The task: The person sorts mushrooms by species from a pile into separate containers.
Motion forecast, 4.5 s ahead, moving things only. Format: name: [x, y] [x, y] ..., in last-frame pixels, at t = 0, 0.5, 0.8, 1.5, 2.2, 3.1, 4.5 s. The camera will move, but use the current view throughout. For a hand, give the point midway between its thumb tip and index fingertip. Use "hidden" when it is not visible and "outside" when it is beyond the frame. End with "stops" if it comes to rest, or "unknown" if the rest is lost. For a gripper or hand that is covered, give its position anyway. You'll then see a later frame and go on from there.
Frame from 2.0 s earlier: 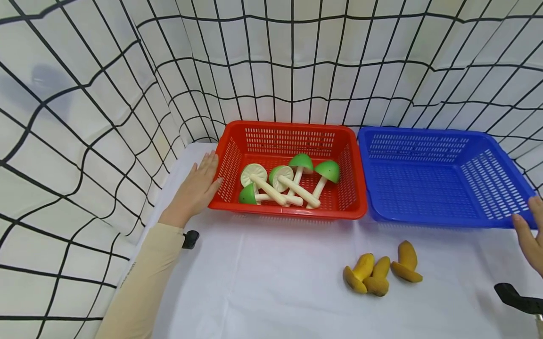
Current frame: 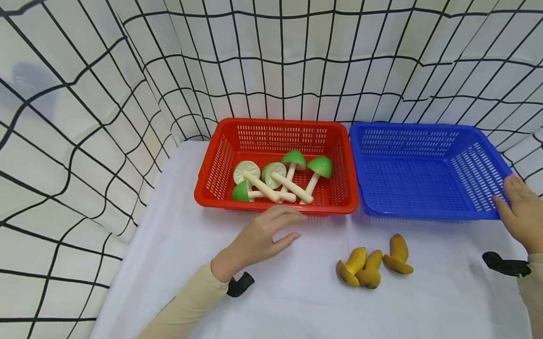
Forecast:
small bright yellow mushroom: [351, 267] [351, 267] [354, 267] [354, 267] [355, 268] [376, 249] [398, 196]
left hand: [292, 228] [337, 271] [343, 280] [340, 278] [343, 278] [363, 258] [385, 198]

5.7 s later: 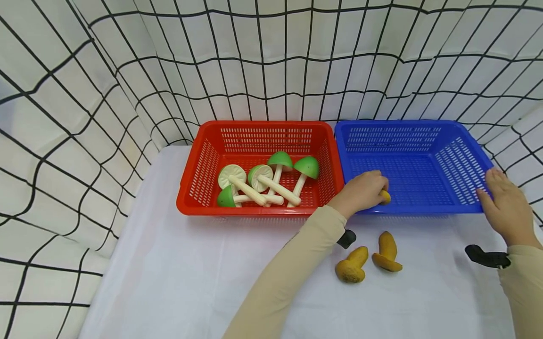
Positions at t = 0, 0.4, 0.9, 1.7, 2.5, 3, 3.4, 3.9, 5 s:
small bright yellow mushroom: [385, 196] [382, 197] [381, 201] hidden [367, 196] stops
left hand: [374, 196] [369, 196] [371, 194] [381, 189] [377, 243] [360, 256] [350, 261] [347, 268] [345, 272]

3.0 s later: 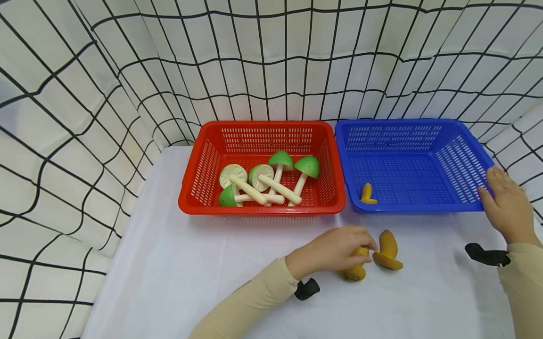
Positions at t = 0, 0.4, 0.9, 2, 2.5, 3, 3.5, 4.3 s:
yellow mushroom with rounded brownish cap: [356, 267] [356, 264] [356, 264] [357, 264] [358, 265] [358, 265] [357, 264] [365, 254]
left hand: [361, 254] [351, 259] [348, 267] [346, 271] [348, 274] [347, 273] [345, 273] [353, 264]

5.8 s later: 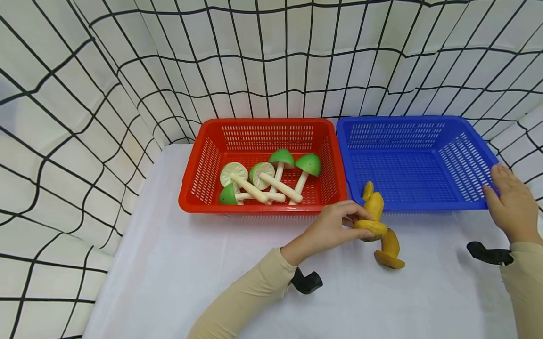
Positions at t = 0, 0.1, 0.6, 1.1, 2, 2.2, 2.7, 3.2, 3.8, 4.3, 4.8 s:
yellow mushroom with rounded brownish cap: [372, 218] [372, 218] [373, 211] [375, 205] [377, 193] [377, 193] [378, 189] [379, 186] [380, 182] [378, 188] [376, 193]
left hand: [361, 228] [360, 227] [362, 221] [363, 213] [367, 199] [367, 199] [369, 192] [368, 186] [372, 188] [371, 192] [370, 187]

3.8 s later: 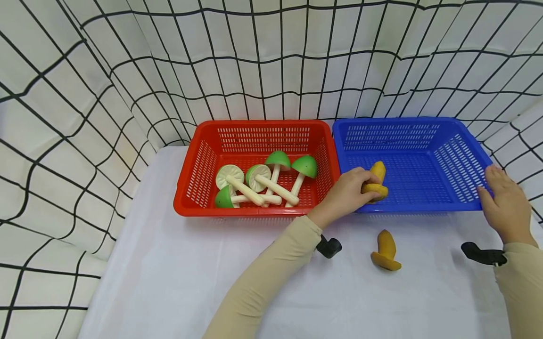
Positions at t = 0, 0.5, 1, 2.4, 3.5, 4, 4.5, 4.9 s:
yellow mushroom with rounded brownish cap: [376, 184] [374, 189] [373, 194] [364, 193] stops
left hand: [368, 189] [368, 193] [366, 189] [370, 217] [377, 257] [377, 264] stops

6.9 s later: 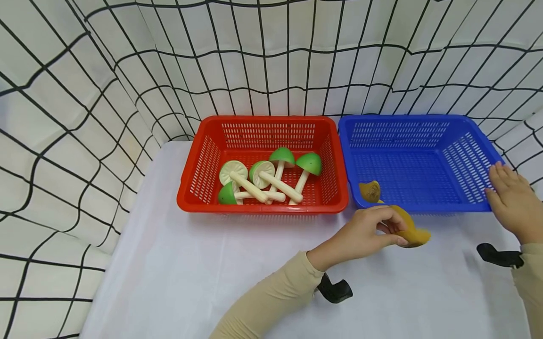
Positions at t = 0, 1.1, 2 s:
ochre mushroom with wide flat cap: [408, 229] [401, 196] [384, 194]
left hand: [393, 236] [383, 197] [374, 194]

